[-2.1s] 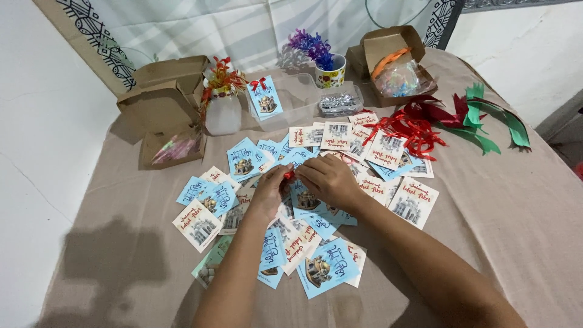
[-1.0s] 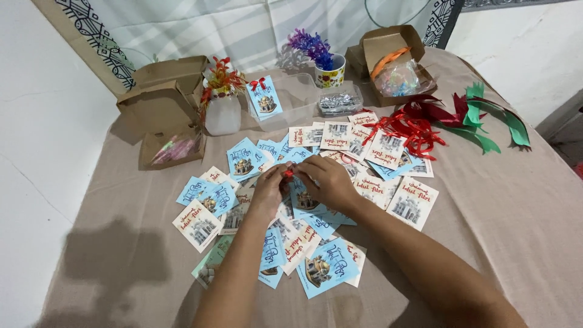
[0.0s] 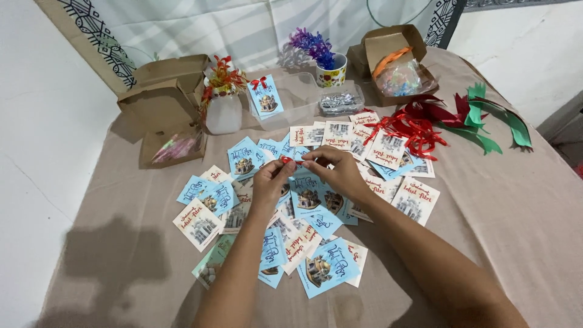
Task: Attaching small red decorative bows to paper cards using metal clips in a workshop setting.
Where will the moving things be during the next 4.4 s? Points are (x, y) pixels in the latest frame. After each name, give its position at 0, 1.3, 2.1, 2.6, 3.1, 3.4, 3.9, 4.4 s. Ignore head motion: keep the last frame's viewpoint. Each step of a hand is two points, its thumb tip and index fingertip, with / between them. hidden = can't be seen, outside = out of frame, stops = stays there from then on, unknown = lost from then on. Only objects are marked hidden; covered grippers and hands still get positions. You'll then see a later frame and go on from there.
small red ribbon bow: (287, 160) (300, 168) (297, 168) (296, 168) (298, 171) (300, 172) (299, 171) (306, 171)
left hand: (294, 161)/(295, 166) (310, 175)/(310, 171) (306, 172)/(306, 168) (301, 169)/(304, 170) (304, 173)/(306, 172) (305, 175)/(307, 175) (304, 173)/(306, 173) (313, 180)/(309, 171)
right hand: (306, 164)/(303, 155) (311, 161)/(309, 163) (311, 164)/(307, 164) (308, 161)/(306, 162) (307, 164)/(304, 165) (309, 164)/(305, 168) (313, 153)/(306, 160) (313, 161)/(310, 162)

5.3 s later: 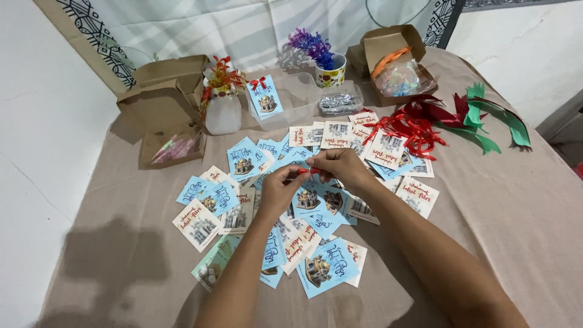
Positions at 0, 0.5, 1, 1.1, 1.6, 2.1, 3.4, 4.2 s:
small red ribbon bow: (308, 171) (309, 173) (314, 176) (314, 176) (294, 166) (300, 163) (291, 177) (291, 176)
left hand: (309, 176)/(308, 171) (304, 169)/(305, 170) (307, 169)/(309, 172) (306, 169)/(307, 173) (299, 164)/(298, 165) (296, 162)/(300, 163) (290, 161)/(295, 164) (291, 165)/(294, 162)
right hand: (311, 161)/(309, 164) (310, 163)/(309, 170) (310, 162)/(308, 169) (312, 161)/(311, 169) (305, 163)/(303, 160) (304, 166)/(304, 160) (299, 173)/(296, 167) (298, 172)/(296, 168)

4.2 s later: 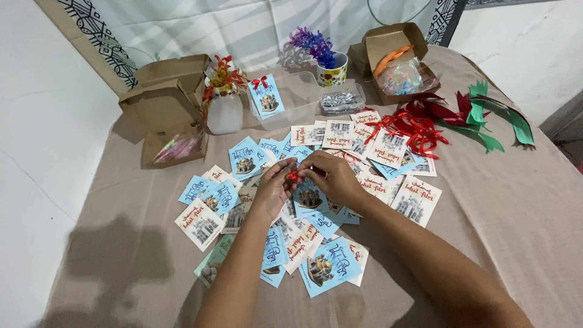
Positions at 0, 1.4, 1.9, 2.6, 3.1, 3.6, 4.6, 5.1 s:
small red ribbon bow: (292, 176) (298, 167) stops
right hand: (300, 171)/(298, 168) (306, 163)/(303, 160) (310, 166)/(303, 155) (308, 167)/(304, 162) (307, 166)/(304, 163) (309, 161)/(304, 158) (307, 163)/(301, 156) (306, 166)/(302, 160)

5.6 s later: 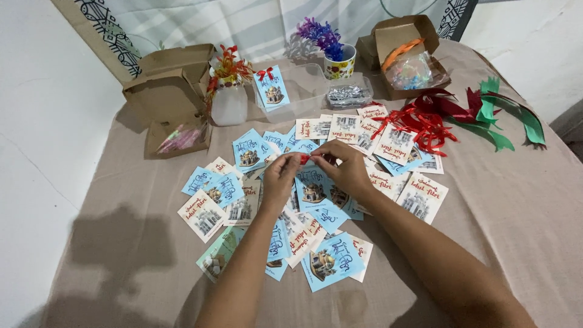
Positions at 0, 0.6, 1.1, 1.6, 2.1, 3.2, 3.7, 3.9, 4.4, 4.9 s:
small red ribbon bow: (304, 159) (307, 159) (300, 169) (299, 175) (303, 177) (316, 165) (323, 160) (325, 161) (324, 162) hidden
left hand: (299, 156)/(303, 155) (304, 174)/(296, 170) (291, 157)/(291, 152) (295, 158)/(297, 155) (300, 159)/(302, 159) (296, 158)/(299, 156) (302, 159)/(304, 156) stops
right hand: (313, 158)/(312, 152) (315, 158)/(313, 152) (309, 166)/(305, 160) (305, 170)/(303, 165) (304, 170)/(303, 164) (311, 161)/(310, 158) stops

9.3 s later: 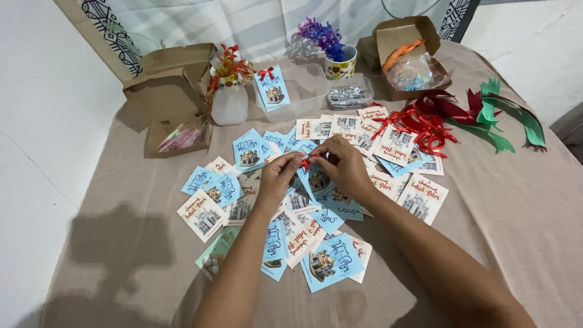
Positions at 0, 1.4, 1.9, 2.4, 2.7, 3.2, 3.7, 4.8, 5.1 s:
left hand: (299, 155)/(305, 152) (303, 157)/(307, 155) (288, 148)/(296, 158) (334, 236)/(340, 241) (311, 171)/(307, 160) (309, 165)/(304, 159) (311, 169)/(308, 165) (311, 169)/(300, 185) (311, 170)/(311, 178)

